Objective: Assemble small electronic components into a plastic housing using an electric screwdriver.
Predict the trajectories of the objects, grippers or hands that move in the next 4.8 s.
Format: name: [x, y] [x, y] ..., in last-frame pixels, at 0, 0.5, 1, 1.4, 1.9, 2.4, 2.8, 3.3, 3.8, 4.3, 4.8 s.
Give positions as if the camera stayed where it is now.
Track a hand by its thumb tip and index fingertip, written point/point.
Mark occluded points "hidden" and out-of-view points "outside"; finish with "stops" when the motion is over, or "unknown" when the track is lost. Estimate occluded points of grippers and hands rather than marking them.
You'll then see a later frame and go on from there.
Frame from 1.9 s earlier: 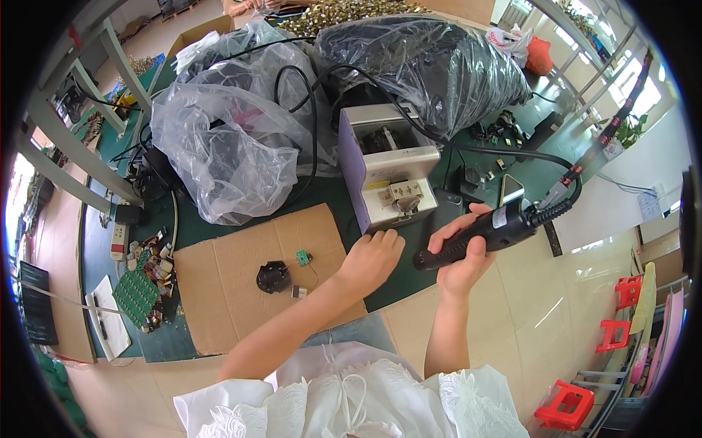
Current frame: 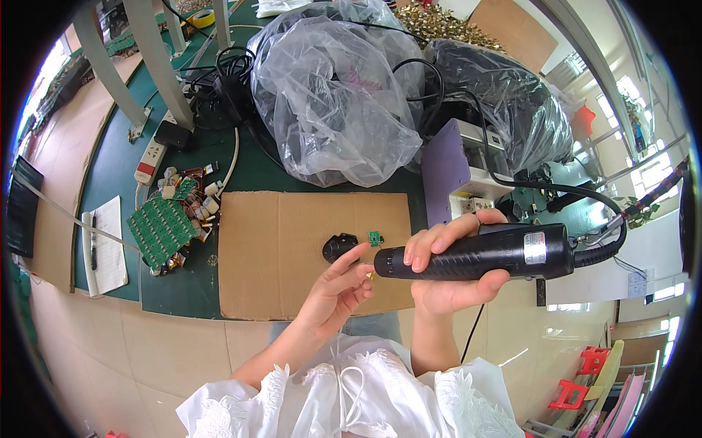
thick black electric screwdriver with red-black cord: [483, 253] [409, 237] [400, 231] [392, 226] [381, 219] [366, 227] [361, 224] [466, 190] [482, 195] stops
black plastic housing with wired board and battery: [340, 249] [343, 251] [344, 249] [345, 249] [343, 251] [342, 253] [340, 253] [348, 252] [370, 288] [521, 299] [563, 231]
left hand: [361, 270]/[365, 257] [328, 263]/[336, 240] [329, 260]/[337, 242] [330, 260]/[336, 242] [343, 270]/[337, 246] [343, 268]/[340, 244] [343, 268]/[338, 245] [342, 269]/[342, 243] [357, 310]/[363, 268] [451, 328]/[474, 289] [380, 309]/[388, 285]
right hand: [515, 284]/[480, 204] [414, 256]/[406, 197] [402, 248]/[400, 190] [393, 242]/[391, 187] [380, 239]/[377, 182] [371, 256]/[360, 204] [375, 257]/[352, 210] [459, 204]/[454, 146] [445, 239]/[504, 221] [505, 321]/[529, 268] [556, 226]/[565, 227]

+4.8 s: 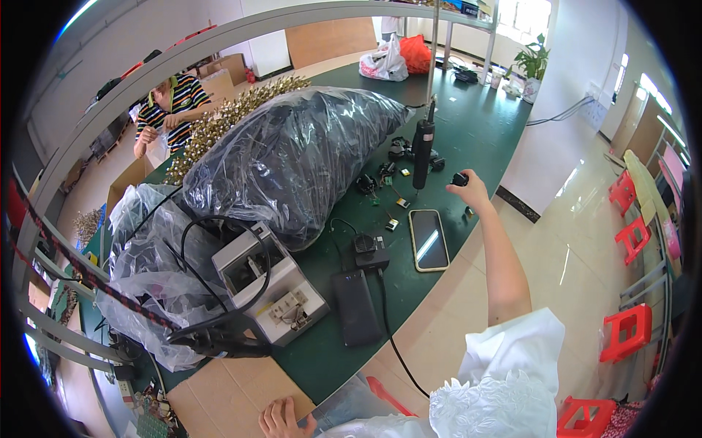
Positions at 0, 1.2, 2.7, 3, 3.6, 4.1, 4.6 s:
slim black electric screwdriver: [422, 151] [421, 129] [289, 316] [290, 321] [274, 326] [372, 234] [388, 219]
thin metal screwdriver bit: hidden hidden [299, 358] [305, 345] [305, 358] hidden hidden
left hand: [306, 415]/[290, 399] [304, 417]/[290, 403] [287, 359]/[312, 356] [276, 358]/[305, 342] [290, 362]/[311, 349] [238, 366]/[245, 377] [251, 250]/[254, 254]
right hand: [445, 186]/[460, 173] [420, 176]/[418, 172] [307, 354]/[300, 334] [316, 340]/[317, 322] [307, 351]/[301, 335] [376, 270]/[376, 264] [389, 273]/[394, 268]

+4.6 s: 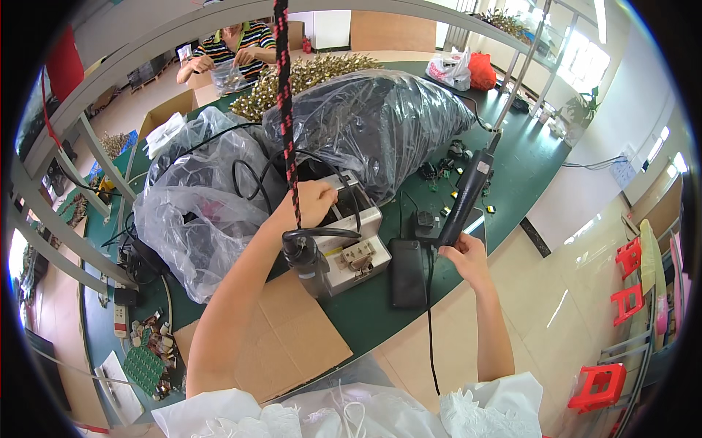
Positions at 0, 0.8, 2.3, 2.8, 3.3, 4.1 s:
slim black electric screwdriver: [467, 197] [471, 162] [470, 181] stops
left hand: [333, 192]/[330, 198] [145, 418]/[205, 404] unknown
right hand: [444, 248]/[447, 246] [452, 195]/[460, 196] unknown

